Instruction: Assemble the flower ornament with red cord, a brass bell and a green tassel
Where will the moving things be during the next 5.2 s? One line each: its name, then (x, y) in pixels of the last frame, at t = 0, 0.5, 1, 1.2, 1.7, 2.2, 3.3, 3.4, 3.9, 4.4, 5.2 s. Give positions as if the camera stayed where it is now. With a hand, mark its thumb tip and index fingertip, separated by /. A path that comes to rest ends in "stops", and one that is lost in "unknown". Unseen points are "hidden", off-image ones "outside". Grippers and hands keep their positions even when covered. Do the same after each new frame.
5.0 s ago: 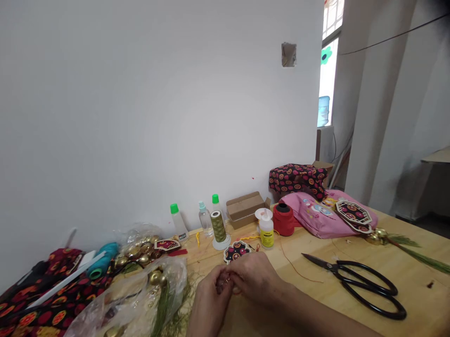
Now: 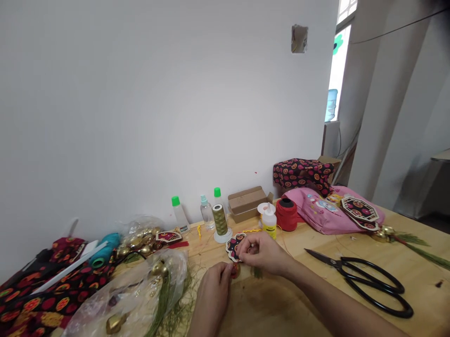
flower ornament with brass bell and green tassel: (236, 246) (237, 246) (238, 248) (239, 247) (238, 243) (242, 243) (244, 238) stops
left hand: (232, 262)/(235, 280) (233, 266)/(237, 276) (233, 261)/(236, 273) (235, 261)/(239, 263) (237, 264)/(242, 266) (241, 264)/(244, 268) (248, 252)/(248, 256) (245, 253)/(246, 256) (244, 262)/(247, 269) (251, 262)/(256, 260) (254, 267)/(262, 263)
right hand: (241, 258)/(240, 262) (237, 247)/(242, 251) (240, 240)/(243, 244) (242, 238)/(244, 241) (239, 243)/(243, 246) (247, 230)/(249, 235) (252, 223)/(254, 228) stops

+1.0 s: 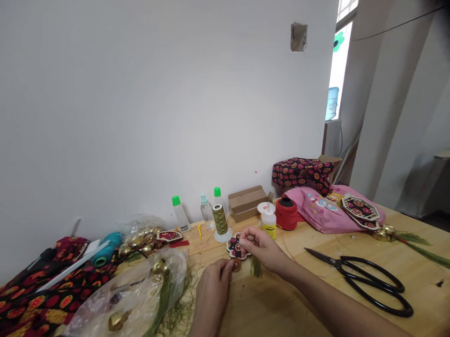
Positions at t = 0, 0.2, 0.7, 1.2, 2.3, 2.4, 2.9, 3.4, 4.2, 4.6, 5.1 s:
flower ornament with brass bell and green tassel: (238, 247) (238, 246) (237, 242) (241, 242) (243, 237) stops
left hand: (232, 260)/(236, 272) (235, 260)/(239, 262) (236, 263)/(241, 265) (240, 263)/(244, 266) (248, 251)/(247, 255) (244, 253)/(246, 255) (244, 261)/(246, 268) (250, 261)/(256, 259) (254, 266)/(261, 262) (259, 268)/(266, 269) (253, 276)/(262, 279)
right hand: (239, 240)/(242, 243) (241, 237)/(243, 241) (238, 242)/(242, 246) (246, 230)/(248, 234) (251, 222)/(253, 227) (252, 221)/(254, 227) (252, 220)/(255, 225) (251, 221)/(255, 225) (250, 222)/(253, 227) stops

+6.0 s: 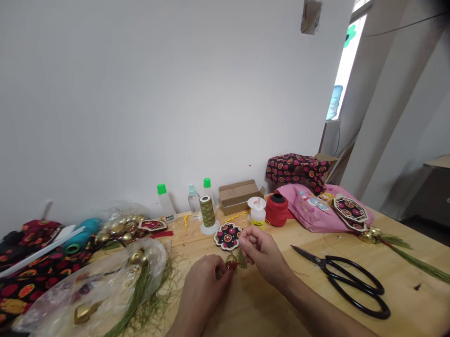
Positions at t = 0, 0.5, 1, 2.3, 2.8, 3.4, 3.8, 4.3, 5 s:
left hand: (228, 267)/(224, 279) (225, 266)/(224, 270) (225, 268)/(227, 270) (230, 267)/(240, 269) (229, 267)/(237, 271) (222, 266)/(230, 275) (222, 271)/(232, 281) (217, 278)/(224, 283) (220, 288)/(225, 295)
right hand: (239, 237)/(243, 243) (240, 237)/(244, 243) (242, 235)/(245, 240) (244, 229)/(247, 235) (242, 231)/(246, 236) (240, 236)/(243, 242) (233, 245)/(237, 250) (229, 257)/(230, 262) (229, 259)/(229, 263)

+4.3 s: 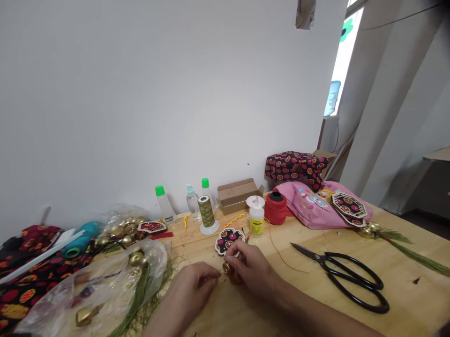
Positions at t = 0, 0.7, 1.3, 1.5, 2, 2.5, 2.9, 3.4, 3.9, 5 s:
flower ornament with brass bell and green tassel: (229, 242) (228, 243) (227, 243) (228, 243) (228, 245) (226, 237) (224, 239) (222, 238) (221, 237) (220, 245)
left hand: (217, 279)/(224, 283) (220, 288)/(225, 295) (220, 287)/(220, 293) (225, 269)/(222, 280) (234, 266)/(219, 278) (228, 255)/(230, 249) (229, 253)/(230, 246) (224, 253)/(228, 248) (223, 251)/(227, 251) (223, 255)/(218, 274)
right hand: (228, 258)/(229, 262) (228, 259)/(228, 263) (228, 258)/(229, 263) (230, 256)/(230, 262) (237, 245)/(236, 250) (236, 242)/(236, 248) (235, 243)/(236, 249) (236, 242)/(236, 247) (229, 255)/(233, 259) (236, 252)/(238, 255)

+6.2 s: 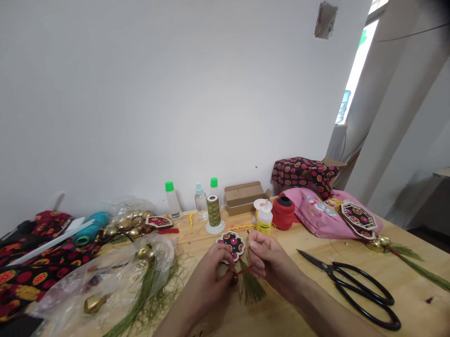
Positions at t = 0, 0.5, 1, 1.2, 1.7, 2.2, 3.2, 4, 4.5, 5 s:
left hand: (228, 273)/(237, 267) (232, 293)/(237, 300) (235, 286)/(240, 292) (236, 282)/(240, 290) (232, 278)/(229, 291) (234, 274)/(228, 290) (227, 282)/(229, 300) (225, 284)/(227, 300) (225, 281)/(229, 293) (226, 278)/(230, 291)
right hand: (252, 240)/(254, 248) (244, 253)/(243, 259) (242, 255)/(243, 260) (242, 255)/(243, 261) (239, 251)/(242, 257) (241, 255)/(248, 258) (240, 274)/(246, 292) (244, 269)/(243, 280) (234, 288)/(235, 290) (237, 268)/(241, 285)

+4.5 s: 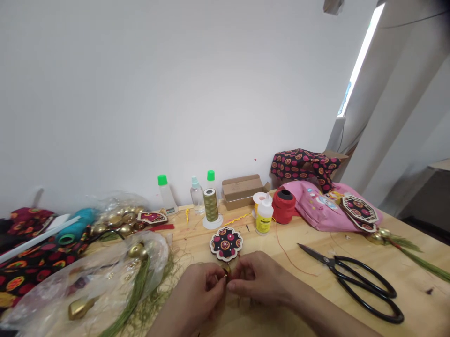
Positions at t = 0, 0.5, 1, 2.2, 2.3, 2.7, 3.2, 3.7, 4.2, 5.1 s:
left hand: (224, 279)/(228, 291) (225, 277)/(229, 290) (233, 279)/(234, 288) (225, 261)/(221, 261) (221, 257)/(219, 258) (209, 252)/(215, 256) (209, 264)/(220, 262) (219, 266)/(225, 273) (216, 256)/(208, 263) (208, 268)/(209, 272)
right hand: (233, 287)/(235, 288) (236, 266)/(240, 283) (232, 271)/(237, 282) (234, 260)/(237, 274) (231, 262)/(235, 277) (221, 258)/(216, 272) (221, 263)/(218, 279) (226, 256)/(224, 271) (218, 258)/(222, 274) (223, 260)/(221, 269)

